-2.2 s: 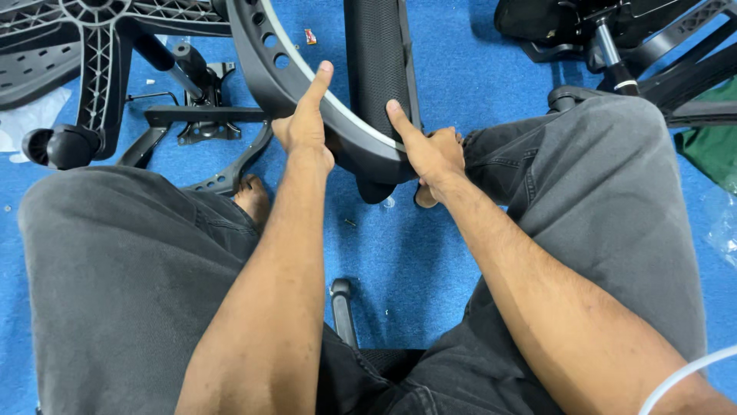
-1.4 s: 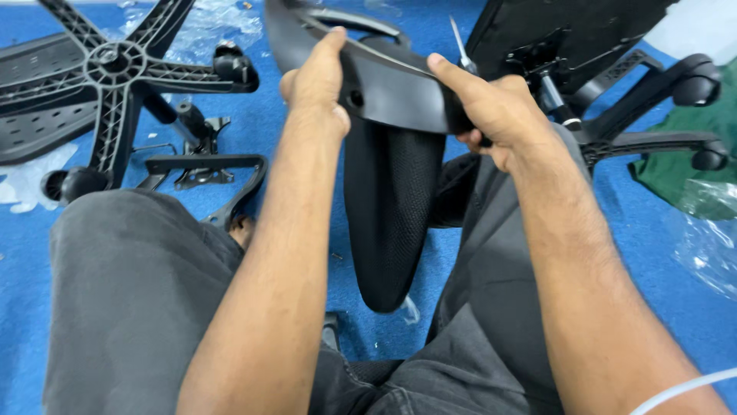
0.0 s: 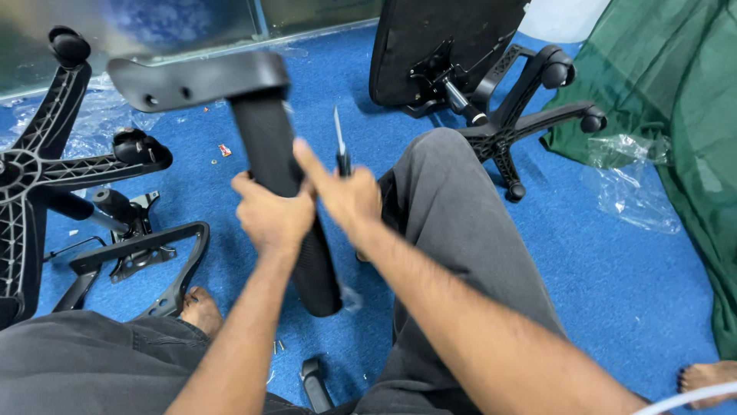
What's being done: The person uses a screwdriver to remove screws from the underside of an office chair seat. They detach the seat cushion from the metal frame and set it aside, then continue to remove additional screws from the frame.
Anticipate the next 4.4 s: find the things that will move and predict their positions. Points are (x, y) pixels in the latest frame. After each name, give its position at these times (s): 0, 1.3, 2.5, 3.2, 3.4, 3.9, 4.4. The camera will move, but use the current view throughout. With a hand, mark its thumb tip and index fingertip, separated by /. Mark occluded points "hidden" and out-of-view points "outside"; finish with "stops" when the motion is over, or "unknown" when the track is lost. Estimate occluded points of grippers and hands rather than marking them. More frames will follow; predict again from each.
black mesh chair seat with attached armrest: (286, 190) (241, 221) (265, 209) (275, 192) (277, 195) (264, 209) (296, 209)
black loop armrest with silver trim: (138, 271) (138, 271) (138, 271) (138, 271) (182, 243) (134, 276) (202, 286)
black-handled screwdriver: (342, 150) (284, 202) hidden hidden hidden hidden hidden
left hand: (313, 182)/(245, 177) (273, 182)/(213, 186) (270, 306)/(268, 316) (205, 303)/(204, 298) (206, 310)/(197, 305) (201, 310)/(196, 301) (215, 258)/(209, 250)
right hand: (297, 150)/(340, 184) (251, 260)/(298, 222) (285, 242)/(320, 213) (310, 209)/(315, 196) (312, 206)/(315, 196) (297, 217)/(300, 207) (310, 234)/(330, 216)

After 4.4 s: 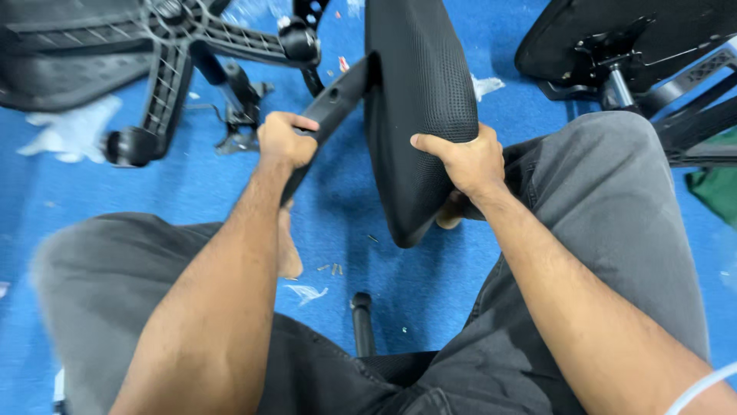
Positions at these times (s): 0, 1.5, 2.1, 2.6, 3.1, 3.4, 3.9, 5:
black mesh chair seat with attached armrest: (420, 104) (468, 154) (427, 84) (400, 87) stops
black loop armrest with silver trim: (322, 121) (362, 121) (418, 208) (421, 195) (432, 194) (428, 180) (425, 173) (370, 185)
black-handled screwdriver: hidden hidden hidden (436, 117) (476, 73) (516, 17) (569, 40) (455, 179)
left hand: (314, 142)/(311, 133) (266, 185)/(285, 131) (355, 182)/(366, 175) (369, 180)/(378, 171) (390, 173)/(390, 167) (393, 154)/(391, 154) (406, 137)/(402, 147) (344, 99)/(316, 150)
right hand: (419, 142)/(444, 133) (412, 164)/(426, 159) (440, 163)/(450, 173) (432, 120)/(439, 148) (476, 85)/(496, 125) (509, 43)/(527, 63) (541, 48)/(534, 82) (456, 104)/(421, 154)

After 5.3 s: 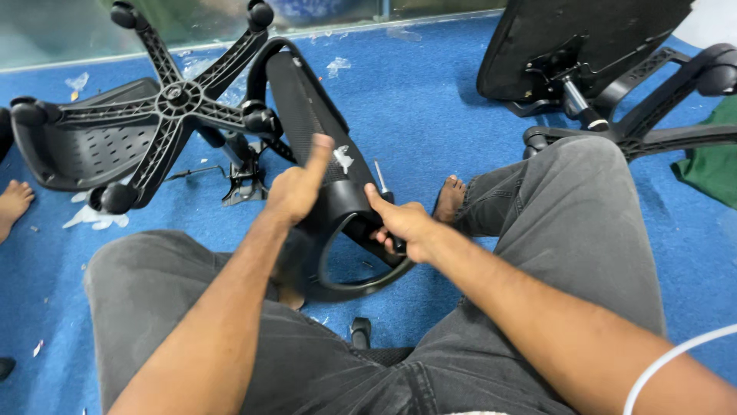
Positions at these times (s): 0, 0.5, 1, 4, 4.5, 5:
black mesh chair seat with attached armrest: (322, 133) (322, 133) (336, 121) hidden hidden (298, 178)
black loop armrest with silver trim: (343, 240) (364, 228) (352, 225) hidden hidden (328, 185)
black-handled screwdriver: (387, 198) (407, 192) (401, 173) hidden hidden (333, 302)
left hand: (322, 145)/(306, 187) (378, 209)/(339, 166) (359, 192)/(330, 160) unknown
right hand: (373, 181)/(376, 218) (403, 170)/(394, 211) (392, 164)/(387, 202) (353, 282)/(349, 270) (370, 289)/(368, 284) (351, 301)/(345, 297)

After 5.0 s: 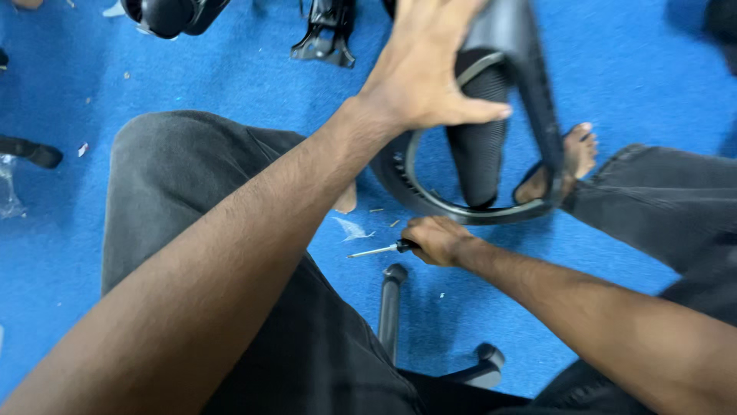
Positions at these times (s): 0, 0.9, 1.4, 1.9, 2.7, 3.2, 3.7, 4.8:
black mesh chair seat with attached armrest: (478, 127) (513, 55) (508, 63) (493, 57) (490, 51) (495, 60) (493, 84) (556, 49)
black loop armrest with silver trim: (472, 121) (481, 195) (470, 204) (479, 206) (489, 199) (487, 205) (470, 207) (528, 160)
black-handled screwdriver: (397, 247) (541, 107) (505, 116) (524, 106) (538, 124) (518, 142) (492, 175) (567, 68)
small metal screw: hidden (496, 138) (488, 142) (481, 146) (487, 163) (490, 173) (482, 203) hidden
left hand: (503, 111)/outside (471, 176)/(465, 69) (470, 183)/(455, 112) (481, 185)/(459, 114) (474, 191)/(478, 134) (474, 192)/(468, 152) (460, 213)/(462, 187) (542, 135)/(538, 67)
right hand: (419, 252)/(412, 245) (512, 124)/(506, 136) (478, 143)/(478, 151) (487, 136)/(495, 142) (506, 157)/(507, 156) (492, 192)/(506, 178) (485, 228)/(484, 189) (546, 98)/(531, 99)

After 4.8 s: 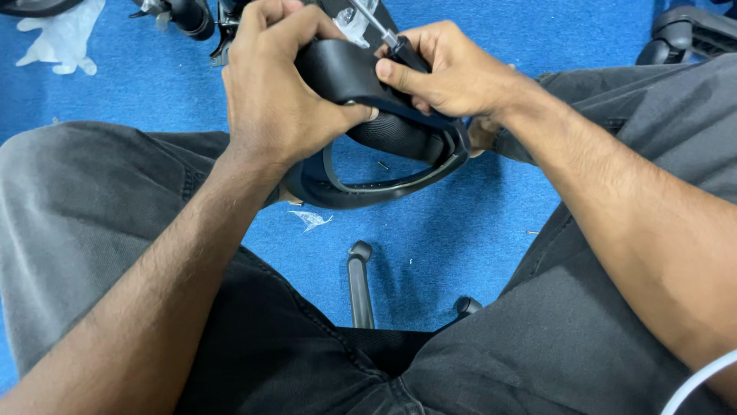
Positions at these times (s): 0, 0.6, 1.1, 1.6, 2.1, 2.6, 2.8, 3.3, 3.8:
black mesh chair seat with attached armrest: (351, 29) (346, 25) (344, 35) (361, 18) (355, 29) (338, 22) (340, 15) (323, 16) (319, 20)
black loop armrest with silver trim: (374, 127) (406, 125) (399, 132) (397, 123) (398, 138) (394, 152) (394, 154) (386, 160) (388, 157)
black-handled screwdriver: (393, 43) (416, 54) (425, 61) (433, 41) (434, 53) (451, 74) (446, 90) (423, 104) (434, 93)
left hand: (372, 103)/(337, 46) (395, 120)/(358, 56) (379, 67)/(314, 29) (408, 36)/(360, 38) (421, 113)/(364, 55) (419, 122)/(358, 69) (420, 128)/(360, 75) (431, 119)/(356, 63) (378, 72)/(353, 122)
right hand: (379, 72)/(376, 75) (404, 82)/(416, 97) (407, 85)/(418, 104) (413, 68)/(430, 88) (409, 79)/(406, 82) (428, 118)/(420, 90) (414, 125)/(416, 93) (423, 120)/(431, 86) (427, 103)/(436, 72)

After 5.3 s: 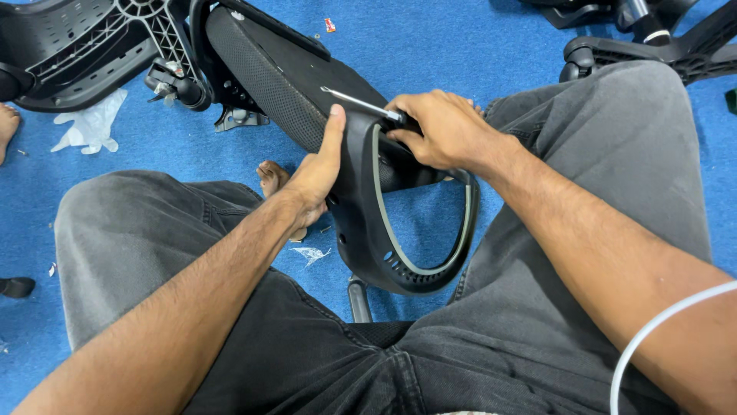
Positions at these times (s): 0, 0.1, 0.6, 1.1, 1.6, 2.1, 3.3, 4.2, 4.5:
black mesh chair seat with attached armrest: (305, 92) (309, 95) (322, 104) (322, 108) (316, 90) (303, 83) (311, 81) stops
black loop armrest with silver trim: (401, 202) (401, 205) (405, 219) (392, 221) (373, 195) (363, 191) (361, 181) (356, 183) (357, 186)
black-handled screwdriver: (394, 116) (399, 122) (393, 152) (387, 164) (392, 142) (394, 132) (402, 85) (392, 103) (392, 103)
left hand: (335, 109)/(348, 158) (339, 116)/(354, 167) (329, 144)/(334, 183) (325, 155)/(332, 194) (360, 137)/(335, 169) (359, 137)/(331, 162) (333, 134)/(277, 130) (329, 140)/(276, 135) (332, 142)/(277, 134)
right hand: (394, 136)/(387, 118) (397, 142)/(391, 122) (394, 168)/(393, 149) (386, 190)/(391, 173) (378, 162)/(377, 143) (388, 160)/(368, 137) (426, 58)/(433, 59) (422, 43)/(424, 59) (422, 57)/(432, 66)

